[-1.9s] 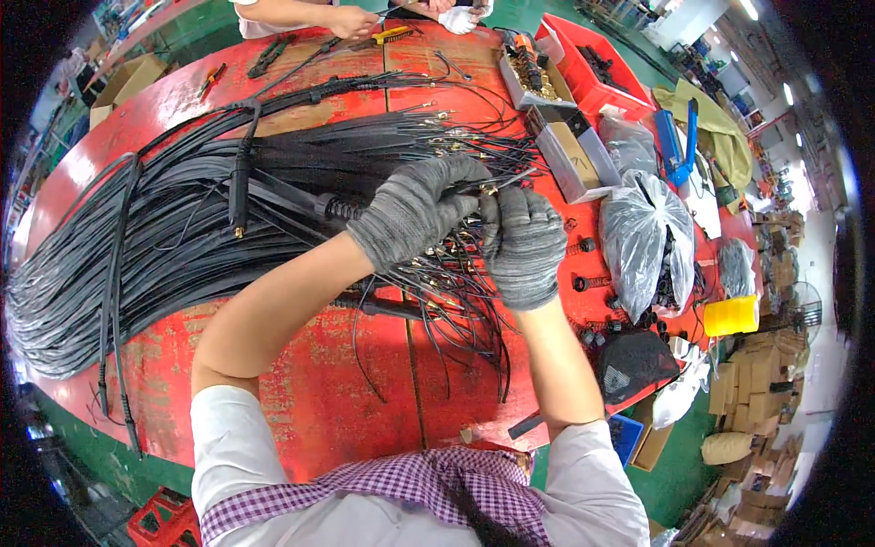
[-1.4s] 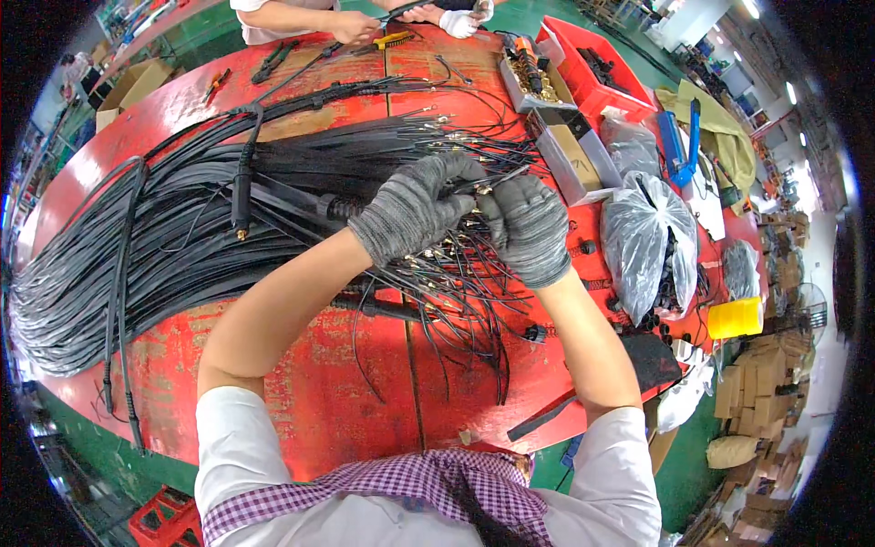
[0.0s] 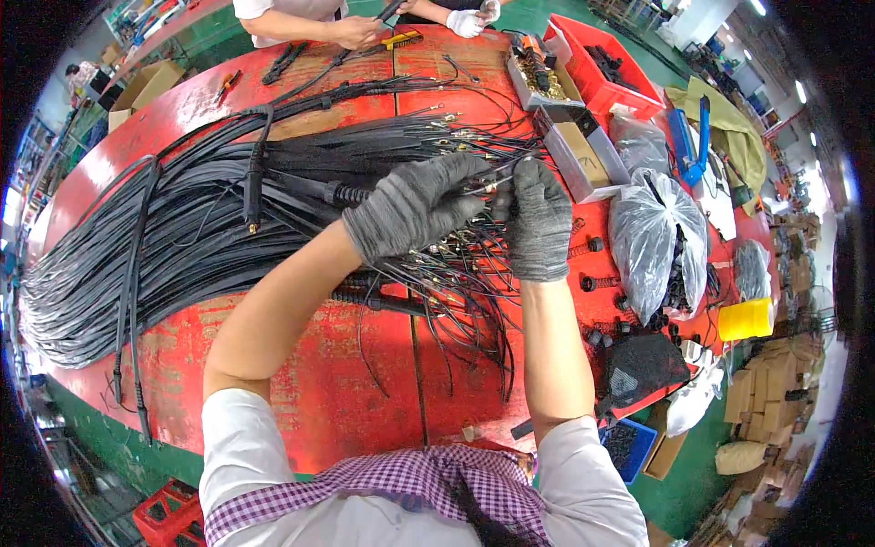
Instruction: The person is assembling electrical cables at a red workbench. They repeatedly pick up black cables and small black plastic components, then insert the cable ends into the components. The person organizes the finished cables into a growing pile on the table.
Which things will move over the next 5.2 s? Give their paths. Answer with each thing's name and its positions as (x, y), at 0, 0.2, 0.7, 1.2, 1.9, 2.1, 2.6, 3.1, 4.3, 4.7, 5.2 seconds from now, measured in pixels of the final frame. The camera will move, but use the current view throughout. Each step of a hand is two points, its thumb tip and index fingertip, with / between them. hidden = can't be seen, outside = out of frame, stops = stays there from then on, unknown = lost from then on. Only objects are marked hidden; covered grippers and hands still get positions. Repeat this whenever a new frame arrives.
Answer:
black sleeved cable with fitted spring connector: (338, 194) (328, 188) (334, 182) (310, 171) (343, 82) (351, 87) (303, 111) stops
bunch of black cables with metal terminals: (390, 267) (390, 267) (390, 267) (390, 267) (390, 267) (390, 267) (390, 267) (315, 257) (275, 320) (356, 341) (356, 341)
left hand: (480, 209)/(486, 173) (479, 193)/(491, 168) (484, 190)/(493, 166) (416, 182)/(418, 150) (394, 34)/(387, 28) (400, 76)/(400, 68) (429, 242)/(440, 226) (386, 282)/(383, 263) (314, 381)/(308, 365) (273, 326)/(265, 307) (356, 325)/(353, 295)
right hand: (525, 163)/(508, 184) (530, 158)/(512, 175) (530, 156)/(516, 173) (544, 144)/(527, 147) (471, 266)/(479, 253) (470, 267)/(477, 255) (472, 264)/(477, 256) (405, 182)/(421, 157) (342, 331)/(353, 305) (384, 281)/(382, 267) (360, 279)/(362, 269)

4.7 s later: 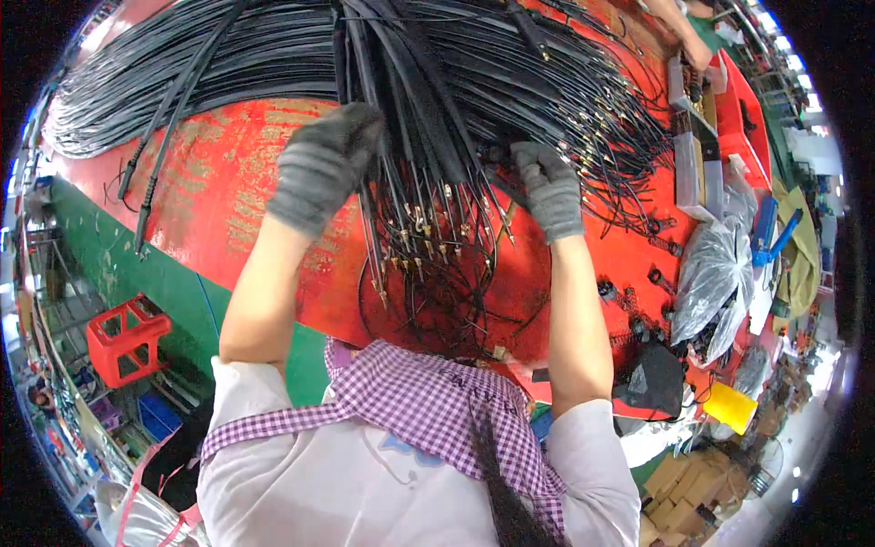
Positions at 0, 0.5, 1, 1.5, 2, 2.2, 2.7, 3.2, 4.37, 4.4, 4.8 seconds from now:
black sleeved cable with ring terminal: hidden (484, 135) (489, 135) (509, 134) (518, 145) (522, 138) (572, 151) (600, 63) (617, 79) (616, 79) (587, 135)
black spiral spring with plastic nut: hidden hidden hidden hidden hidden hidden (681, 306) (665, 325) (671, 333) (672, 332) (659, 322)
left hand: (385, 137)/(384, 115) (465, 185)/(479, 155) (461, 192)/(472, 178) (537, 195)/(561, 178) (545, 180)/(539, 168) (553, 170)/(550, 155) (606, 204)/(610, 195) (642, 121)/(653, 108) (649, 122)/(658, 117) (645, 125)/(654, 120) (630, 188)/(639, 178)
right hand: (512, 160)/(513, 146) (497, 142)/(495, 137) (519, 176)/(506, 173) (568, 229)/(567, 209) (631, 341)/(637, 332) (661, 317)/(666, 306) (691, 321)/(693, 315) (669, 345)/(674, 331) (677, 357)/(680, 344) (677, 355)/(680, 342) (672, 349)/(672, 333)

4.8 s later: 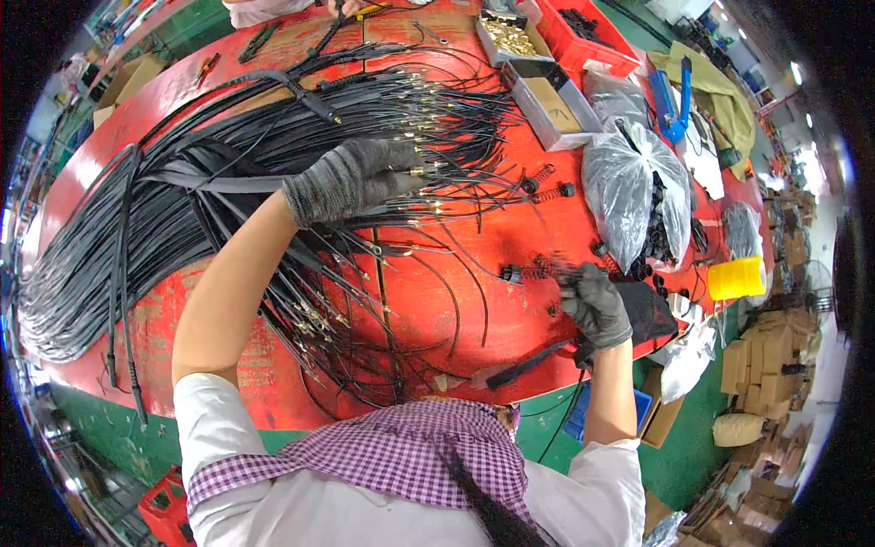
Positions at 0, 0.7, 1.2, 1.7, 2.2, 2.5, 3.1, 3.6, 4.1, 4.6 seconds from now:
black sleeved cable with ring terminal: (349, 182) (352, 213) (362, 221) (362, 220) (353, 228) (329, 221) (318, 222) (291, 215) (306, 213) (290, 221)
black spiral spring with plastic nut: (561, 271) (533, 272) (474, 297) (459, 261) (428, 251) (411, 236) (394, 230) (385, 226) (363, 223) (343, 241)
left hand: (412, 192)/(423, 175) (413, 245)/(416, 236) (416, 248)/(416, 241) (412, 257)/(417, 244) (406, 262)/(421, 239) (374, 235)/(389, 207) (364, 235)/(374, 206) (329, 229)/(329, 217) (335, 228)/(334, 219) (319, 237)/(330, 217)
right hand: (589, 286)/(583, 271) (538, 301)/(526, 285) (494, 319)/(477, 322) (480, 276)/(463, 294) (459, 279)/(446, 276) (435, 251)/(419, 262) (413, 249)/(418, 235) (402, 240)/(406, 233) (385, 237)/(381, 209) (355, 251)/(361, 242)

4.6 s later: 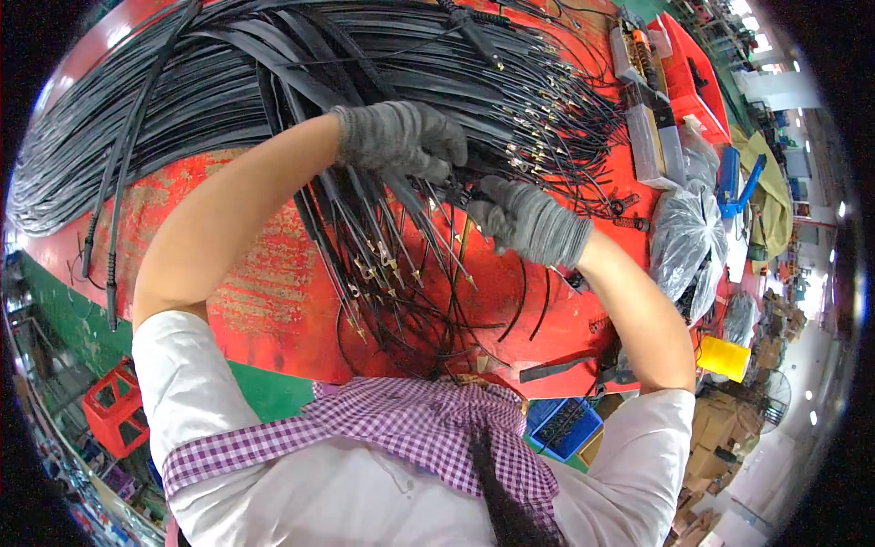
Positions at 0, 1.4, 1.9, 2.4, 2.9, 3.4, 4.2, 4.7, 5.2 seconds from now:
black sleeved cable with ring terminal: (403, 144) (368, 133) (368, 121) (360, 121) (354, 120) (365, 119) (410, 145) stops
black spiral spring with plastic nut: (462, 193) (428, 160) (402, 148) (394, 142) (378, 137) (379, 125) hidden hidden hidden
left hand: (437, 178)/(454, 160) (413, 153)/(423, 146) (373, 145)/(386, 128) (367, 144)/(385, 130) (348, 121)/(378, 105) (338, 120)/(368, 91) (484, 186)/(483, 179) (498, 170)/(493, 164) (509, 168)/(503, 161)
right hand: (476, 212)/(478, 202) (432, 161)/(444, 195) (415, 130)/(403, 171) (401, 167)/(414, 157) (392, 101)/(379, 141) (462, 174)/(481, 204) (545, 257)/(554, 236) (571, 262)/(556, 223) (612, 248)/(573, 239)

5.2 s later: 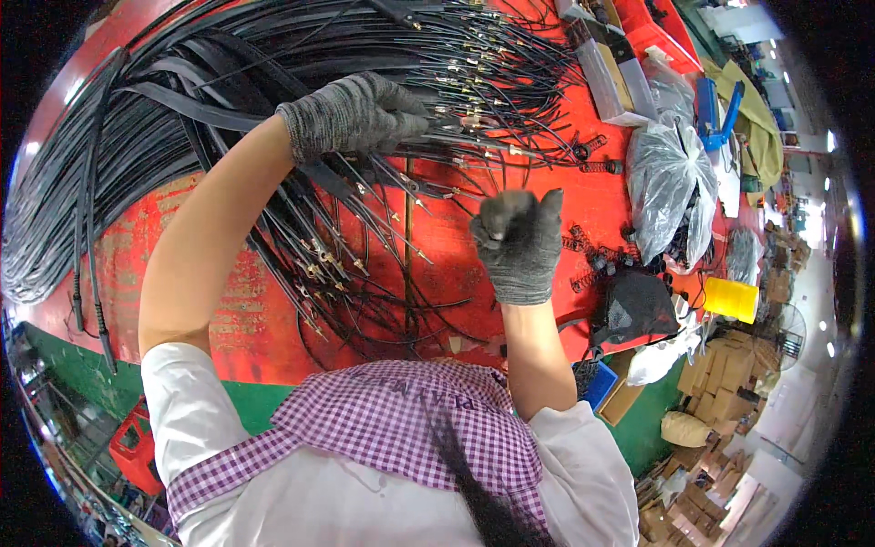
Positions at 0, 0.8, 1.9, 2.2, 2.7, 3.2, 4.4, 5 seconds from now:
left hand: (422, 132)/(421, 126) (421, 123)/(420, 122) (417, 141)/(416, 141) (422, 142)/(420, 142) (426, 147)/(421, 146) (430, 147)/(422, 143) (423, 151)/(420, 146) (419, 146)/(417, 140)
right hand: (564, 197)/(513, 194) (552, 192)/(507, 160) (491, 217)/(530, 158) (514, 207)/(529, 162) (542, 187)/(524, 155) (552, 170)/(531, 140) (535, 172)/(528, 144) (564, 170)/(550, 153)

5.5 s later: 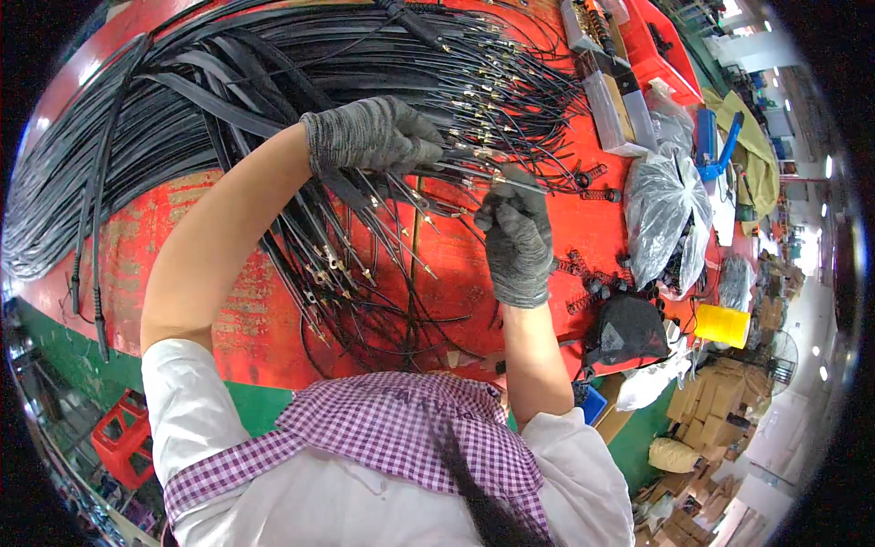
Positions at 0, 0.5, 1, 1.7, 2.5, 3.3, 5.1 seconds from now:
black sleeved cable with ring terminal: (335, 139) (331, 135) (327, 136) (306, 137) (299, 138) (292, 142) outside
black spiral spring with plastic nut: hidden hidden hidden (314, 136) (305, 135) (299, 138) outside
left hand: (435, 156)/(430, 159) (435, 147)/(427, 157) (432, 145)/(433, 142) (454, 122)/(458, 119) (442, 136)/(474, 111) (442, 150)/(477, 123) unknown
right hand: (508, 210)/(510, 179) (500, 186)/(496, 168) (500, 164)/(483, 150) (471, 159)/(450, 180) (468, 129)/(456, 159) (453, 159)/(457, 160) (588, 91)/(610, 70)

